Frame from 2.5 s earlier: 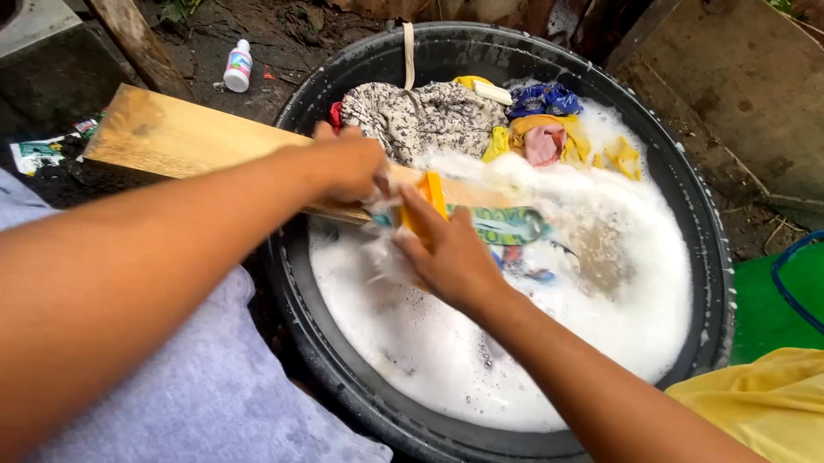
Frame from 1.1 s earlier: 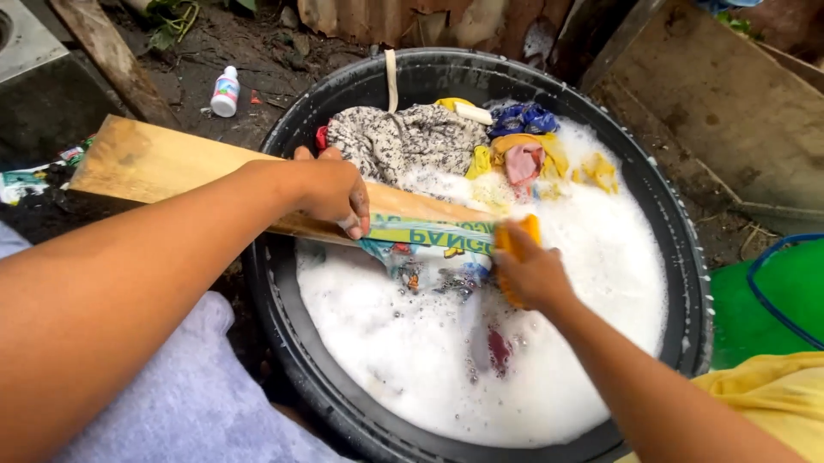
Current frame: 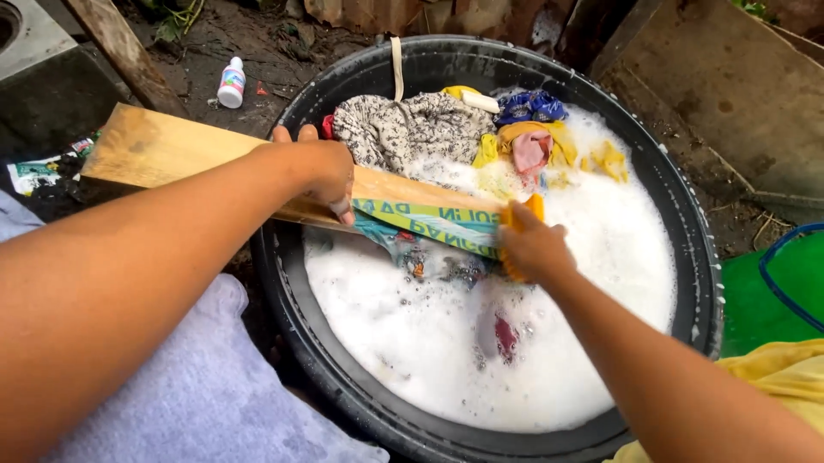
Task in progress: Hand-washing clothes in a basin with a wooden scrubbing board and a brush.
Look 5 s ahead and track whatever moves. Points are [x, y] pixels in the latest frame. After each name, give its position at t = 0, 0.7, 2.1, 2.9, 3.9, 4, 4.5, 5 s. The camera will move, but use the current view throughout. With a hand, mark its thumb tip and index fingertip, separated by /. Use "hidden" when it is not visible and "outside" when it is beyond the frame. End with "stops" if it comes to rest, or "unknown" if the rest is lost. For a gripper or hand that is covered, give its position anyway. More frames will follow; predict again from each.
orange scrub brush: [521, 234] [394, 213] [505, 238] [467, 219] [519, 66] [444, 129] [429, 203] [571, 205]
teal printed underwear: [431, 234] [470, 234] [417, 232] [412, 233] [458, 186] [449, 211] [458, 176] [517, 158]
left hand: [349, 231]/[344, 200] [352, 232]/[340, 181] [352, 214]/[351, 202] [369, 222]/[344, 186] [398, 184]/[390, 203] [391, 180]/[387, 195] [380, 186]/[374, 200] [528, 97]/[523, 124]
right hand: [505, 227]/[516, 200] [386, 234]/[395, 196] [483, 239]/[493, 213] [444, 234]/[451, 199] [493, 78]/outside [422, 146]/[448, 91] [413, 233]/[417, 191] [567, 197]/[567, 181]

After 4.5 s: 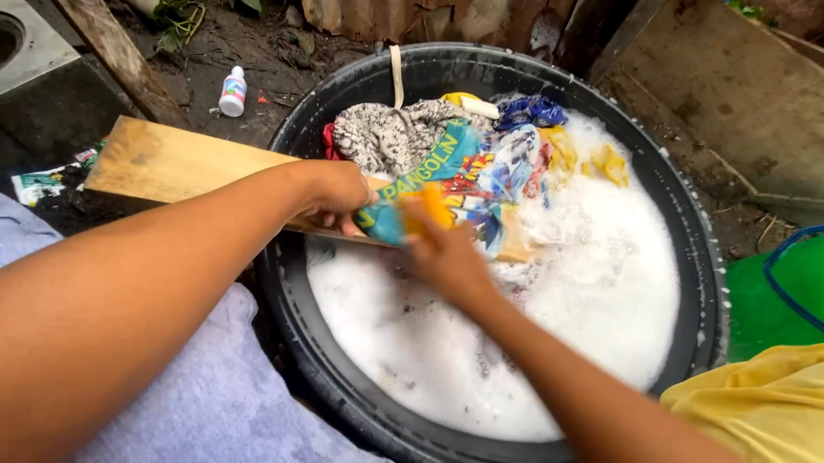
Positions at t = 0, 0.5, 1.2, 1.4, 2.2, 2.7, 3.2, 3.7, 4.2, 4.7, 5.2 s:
orange scrub brush: [425, 213] [566, 213] [642, 53] [664, 46] [566, 135] [434, 209] [506, 232] [536, 224] [565, 255] [409, 209] [512, 246]
teal printed underwear: [453, 186] [511, 170] [500, 84] [477, 24] [462, 161] [431, 159] [428, 181] [436, 195] [449, 199] [427, 168] [428, 203]
left hand: [376, 198]/[369, 212] [520, 110]/[517, 136] outside outside/[469, 3] [433, 158]/[430, 156] [405, 223]/[412, 229] [395, 223]/[399, 229] [402, 241]/[404, 250] [438, 243]/[417, 241] [386, 229]/[376, 233] [372, 236]/[365, 234]
right hand: [410, 244]/[413, 201] [561, 205]/[561, 189] [628, 41]/[622, 45] outside/[662, 11] [551, 164]/[554, 160] [431, 221]/[440, 187] [473, 220]/[480, 206] [505, 232]/[516, 222] [528, 275]/[542, 270] [391, 227]/[399, 194] [485, 218]/[493, 212]

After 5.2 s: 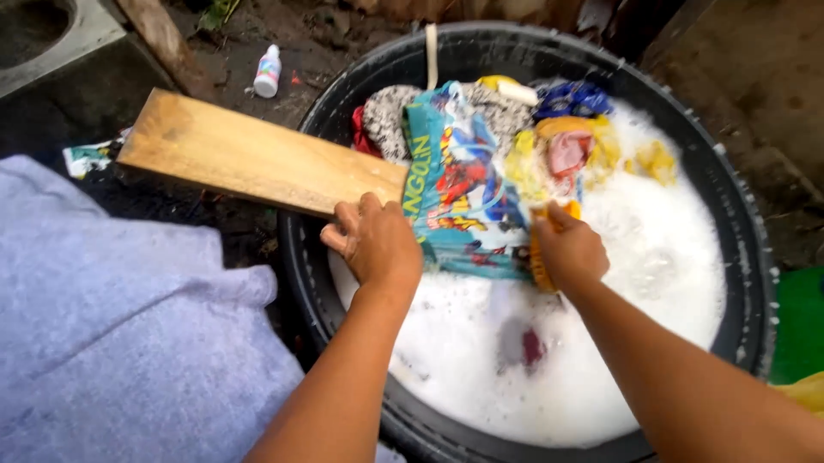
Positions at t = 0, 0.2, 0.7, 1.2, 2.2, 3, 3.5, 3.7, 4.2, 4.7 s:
orange scrub brush: [551, 244] [444, 220] [558, 232] [618, 257] [533, 229] [571, 202] [581, 265] [435, 205] [456, 208] [537, 217]
teal printed underwear: [463, 193] [470, 175] [465, 193] [478, 181] [454, 201] [455, 200] [469, 228] [490, 207] [450, 201] [459, 224]
left hand: [402, 223]/[394, 221] [402, 224]/[399, 227] [402, 224]/[397, 222] [430, 177]/[418, 184] [398, 209]/[394, 215] [403, 213]/[396, 219] [411, 218]/[405, 229] [410, 212]/[395, 212] [393, 201]/[375, 201] [391, 201]/[374, 198]
right hand: [523, 213]/[533, 205] [455, 216]/[465, 198] [534, 211]/[550, 200] [558, 258]/[578, 262] [506, 202]/[517, 181] [528, 218]/[540, 205] [533, 276]/[546, 271] [416, 222]/[432, 172] [441, 224]/[454, 192] [506, 188]/[516, 168]

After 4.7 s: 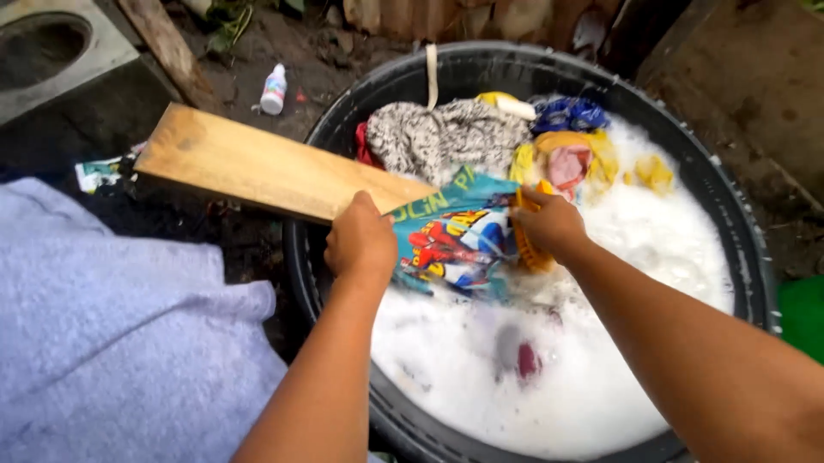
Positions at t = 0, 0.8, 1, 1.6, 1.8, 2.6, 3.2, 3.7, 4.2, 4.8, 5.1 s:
orange scrub brush: [532, 228] [598, 278] [437, 213] [522, 241] [452, 217] [570, 276] outside [526, 232] [452, 225] [491, 242] [550, 250]
teal printed underwear: [453, 235] [468, 237] [481, 227] [444, 249] [445, 248] [556, 229] [636, 120] [479, 214] [509, 214] [468, 214] [492, 216]
left hand: [387, 214]/[370, 210] [418, 205]/[402, 199] [403, 219]/[386, 216] [377, 223]/[366, 216] [383, 223]/[371, 216] [576, 161]/[588, 181] [529, 23]/[527, 40] [402, 227]/[368, 202] [387, 222]/[358, 203] [382, 222]/[353, 201] [398, 222]/[392, 203]
right hand: [500, 200]/[510, 181] [568, 253]/[592, 230] [423, 219]/[432, 176] [494, 216]/[506, 198] [440, 212]/[454, 189] [590, 188]/[546, 226] outside [501, 237]/[519, 195] [436, 212]/[455, 184] [471, 239]/[485, 213] [506, 259]/[517, 248]

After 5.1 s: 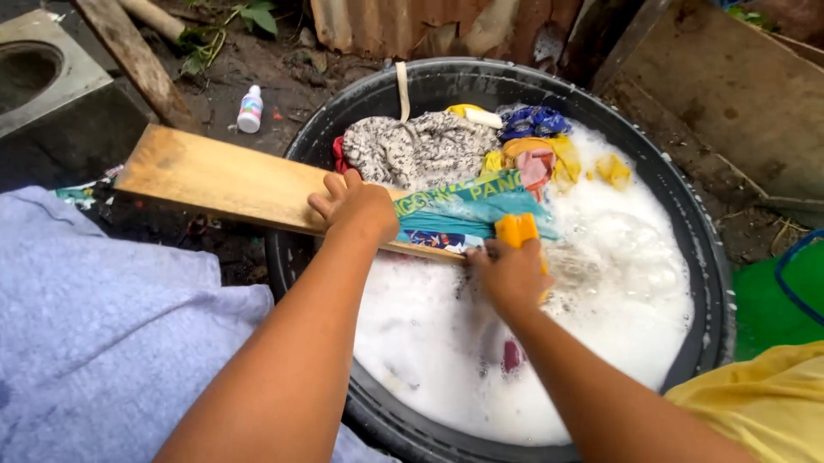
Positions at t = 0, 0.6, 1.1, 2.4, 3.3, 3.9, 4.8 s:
orange scrub brush: [519, 242] [608, 264] [471, 246] [602, 187] [603, 253] [412, 214] [402, 198]
teal printed underwear: [463, 212] [441, 223] [421, 225] [434, 177] [479, 243] [504, 249] [489, 240]
left hand: [376, 222]/[369, 206] [360, 192]/[343, 184] [338, 215]/[304, 192] [349, 113]/[343, 87] [392, 223]/[389, 218] [366, 207]/[360, 206] [336, 201]/[329, 203]
right hand: [479, 253]/[490, 242] [546, 273]/[558, 256] [454, 240]/[470, 214] [582, 171]/[589, 177] [590, 238]/[613, 209] [397, 210]/[407, 170] [384, 198]/[395, 174]

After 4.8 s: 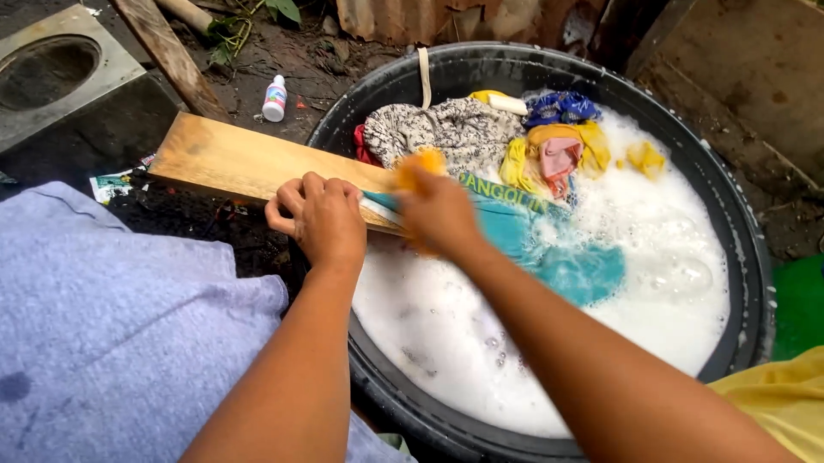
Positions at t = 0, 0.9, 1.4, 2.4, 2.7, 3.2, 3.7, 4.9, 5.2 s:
orange scrub brush: [420, 193] [623, 222] [588, 149] [520, 251] [552, 237] [379, 202] [388, 186] [659, 258] [394, 190]
teal printed underwear: [509, 235] [506, 242] [460, 214] [425, 198] [440, 222] [464, 228] [454, 224] [454, 221] [470, 233]
left hand: [355, 196]/[347, 199] [394, 153]/[388, 151] [297, 156]/[310, 154] [256, 173]/[245, 152] [342, 209]/[357, 210] [334, 197]/[324, 196] [321, 193]/[313, 189] [413, 166]/[396, 160] [347, 211]/[319, 197]
right hand: [403, 194]/[413, 169] [598, 208]/[604, 184] [555, 182]/[555, 161] [505, 241]/[522, 214] [547, 219]/[565, 199] [371, 205]/[384, 163] [371, 202]/[382, 178] [602, 254]/[628, 216] [379, 215]/[382, 175]

